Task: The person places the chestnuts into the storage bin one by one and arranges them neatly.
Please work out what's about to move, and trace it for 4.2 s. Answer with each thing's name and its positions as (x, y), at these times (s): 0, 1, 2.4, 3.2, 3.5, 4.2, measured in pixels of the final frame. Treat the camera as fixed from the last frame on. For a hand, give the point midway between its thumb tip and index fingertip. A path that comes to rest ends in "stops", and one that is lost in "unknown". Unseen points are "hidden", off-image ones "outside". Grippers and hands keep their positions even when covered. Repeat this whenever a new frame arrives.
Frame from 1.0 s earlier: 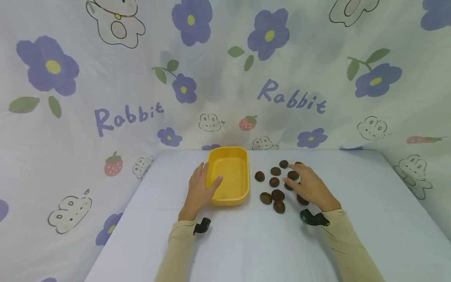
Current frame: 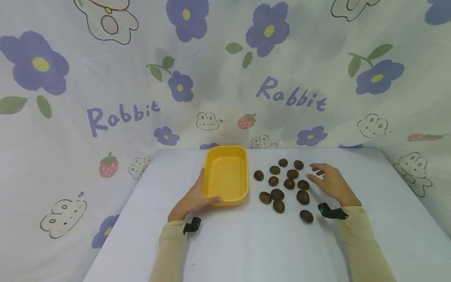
brown chestnut: (303, 185) (303, 184) (292, 174) (265, 171) (250, 172) (226, 177)
right hand: (302, 171) (297, 185) (291, 177) (259, 173) (245, 174) (220, 178)

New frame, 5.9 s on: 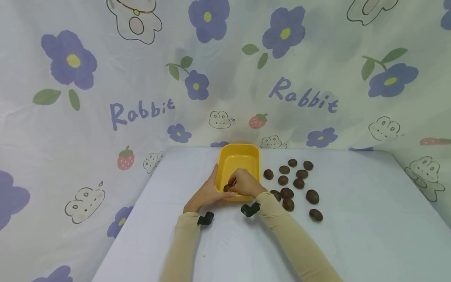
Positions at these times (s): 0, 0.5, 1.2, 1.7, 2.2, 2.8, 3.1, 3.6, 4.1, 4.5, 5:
right hand: (219, 190) (217, 191) (245, 166) (298, 162) (308, 168) (305, 171) (303, 172) (300, 174) stops

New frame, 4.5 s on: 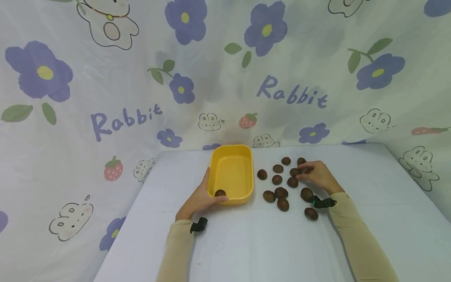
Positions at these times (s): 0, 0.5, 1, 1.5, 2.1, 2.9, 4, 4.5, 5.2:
brown chestnut: (295, 172) (295, 171) (290, 169) (281, 170) (255, 170) (231, 175) (222, 182) stops
right hand: (291, 174) (290, 172) (287, 171) (277, 171) (251, 171) (224, 177) (214, 185) stops

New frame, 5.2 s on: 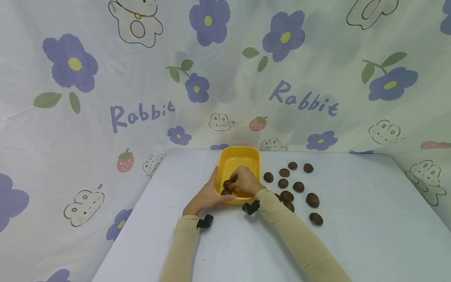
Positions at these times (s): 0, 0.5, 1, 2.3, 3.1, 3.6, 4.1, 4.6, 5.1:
brown chestnut: (268, 177) (268, 177) (268, 177) (268, 177) (269, 176) (268, 176) (268, 171) (267, 166) (264, 163)
right hand: (221, 186) (219, 184) (247, 162) (263, 170) (261, 178) (261, 179) (261, 173) (261, 168) (258, 165)

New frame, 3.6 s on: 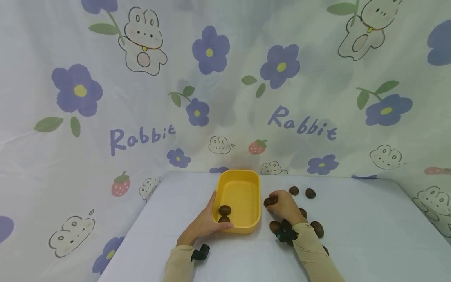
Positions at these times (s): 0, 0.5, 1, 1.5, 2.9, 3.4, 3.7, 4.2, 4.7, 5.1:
brown chestnut: (269, 202) (269, 196) (268, 191) (265, 188) (247, 198) (242, 205) (239, 211) (239, 216) (238, 218) (237, 220)
right hand: (262, 204) (262, 198) (261, 193) (258, 190) (240, 202) (234, 208) (231, 214) (231, 221) (229, 223) (228, 224)

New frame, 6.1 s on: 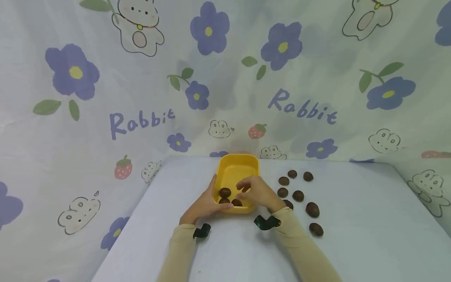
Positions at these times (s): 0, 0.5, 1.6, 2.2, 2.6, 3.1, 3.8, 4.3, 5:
brown chestnut: (283, 181) (283, 181) (283, 181) (283, 181) (283, 180) (283, 180) (281, 175) (273, 170) (251, 176)
right hand: (229, 194) (265, 164) (285, 172) (281, 179) (279, 180) (277, 180) (276, 176) (268, 171) (247, 178)

